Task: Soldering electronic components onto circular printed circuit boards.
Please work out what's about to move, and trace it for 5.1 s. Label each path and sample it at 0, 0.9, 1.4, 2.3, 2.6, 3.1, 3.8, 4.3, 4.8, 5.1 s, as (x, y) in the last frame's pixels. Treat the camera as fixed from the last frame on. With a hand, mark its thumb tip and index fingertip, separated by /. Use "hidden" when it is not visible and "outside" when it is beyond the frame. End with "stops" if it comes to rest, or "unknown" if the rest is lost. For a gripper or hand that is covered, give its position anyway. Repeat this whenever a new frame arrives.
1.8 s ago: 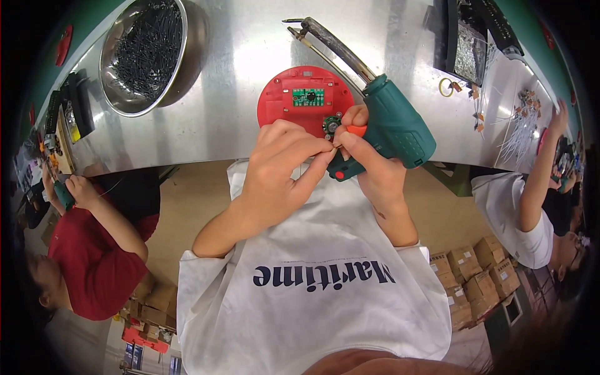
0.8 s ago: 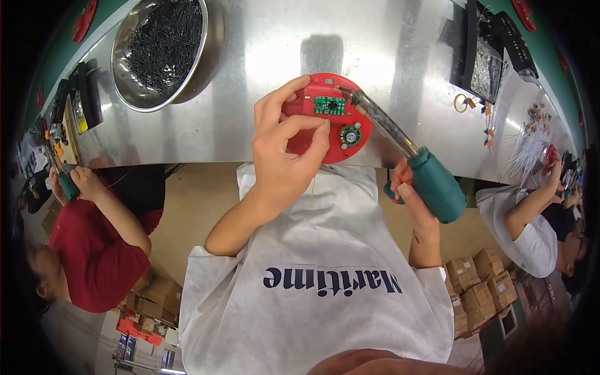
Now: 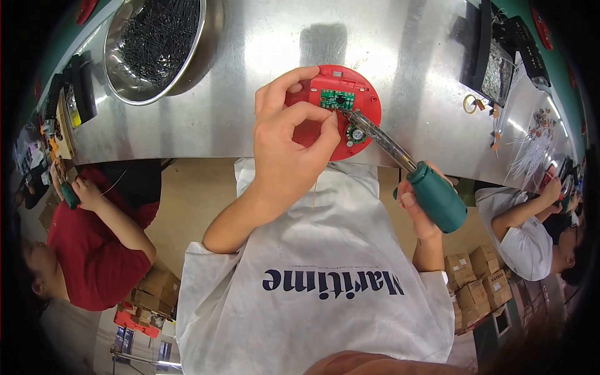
green soldering gun: (425, 178) (419, 184) (443, 178) (460, 170) (458, 166) (459, 165) (439, 162) (404, 126) (397, 119) (397, 118)
red disc with circuit board: hidden hidden hidden hidden hidden outside (317, 113) stops
left hand: (329, 119)/(330, 117) (329, 119)/(329, 116) (327, 123)/(326, 122) (317, 113)/(329, 75) unknown
right hand: (399, 194)/(405, 184) (400, 194)/(403, 187) (421, 196)/(418, 178) (443, 183)/(438, 166) (444, 176)/(438, 164) (444, 176)/(437, 163) (421, 187)/(412, 165) (360, 160)/(373, 136) (356, 151)/(369, 130) (354, 151)/(367, 130)

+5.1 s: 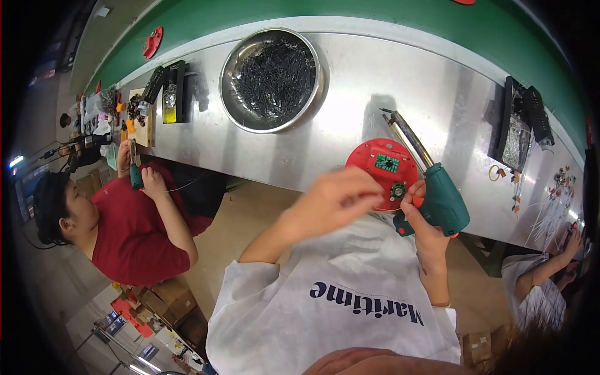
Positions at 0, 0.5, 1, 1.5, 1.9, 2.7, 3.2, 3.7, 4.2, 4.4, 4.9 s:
green soldering gun: (437, 184) (434, 185) (435, 185) (436, 184) (440, 181) (442, 181) (439, 176) (461, 190) (455, 226) stops
small black component: hidden hidden (262, 84) (365, 165) (396, 198) (400, 207) (399, 206) (389, 180) (385, 173) stops
left hand: (370, 193)/(373, 188) (275, 88)/(272, 85) (260, 82)/(259, 78) (352, 169)/(357, 145) (385, 206)/(394, 190) (390, 209)/(395, 205) (393, 212)/(396, 207) (384, 191)/(386, 186) (382, 180)/(382, 178) stops
right hand: (403, 206)/(415, 191) (403, 208)/(416, 192) (404, 207)/(415, 191) (402, 205)/(414, 188) (402, 204)/(417, 186) (408, 206)/(420, 188) (404, 202)/(416, 185) (432, 206)/(436, 194) (434, 242)/(437, 234) stops

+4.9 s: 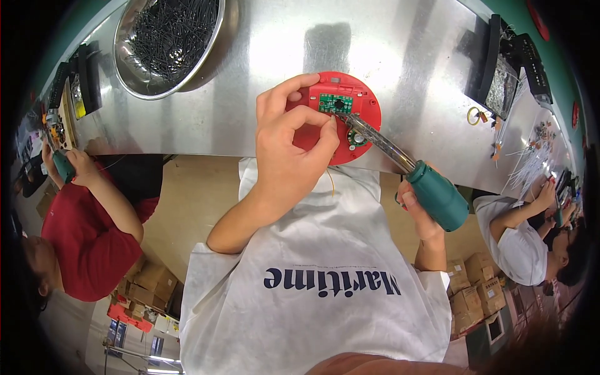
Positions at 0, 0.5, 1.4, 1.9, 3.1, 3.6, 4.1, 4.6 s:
green soldering gun: (424, 178) (422, 181) (456, 186) (507, 190) (473, 183) (434, 173) (387, 127) (393, 126)
red disc with circuit board: (334, 116) (334, 117) (344, 121) (348, 124) hidden hidden hidden hidden
red disc with circuit board: hidden hidden hidden hidden outside (336, 130) (325, 128) (325, 128)
left hand: (328, 124)/(329, 123) (328, 124)/(328, 123) (324, 123)/(319, 124) (319, 120)/(314, 121) unknown
right hand: (401, 197)/(406, 186) (398, 199)/(406, 187) (436, 201)/(434, 189) (491, 196)/(488, 189) (460, 188)/(454, 177) (412, 196)/(406, 172) (344, 164)/(361, 138) (343, 162)/(359, 140)

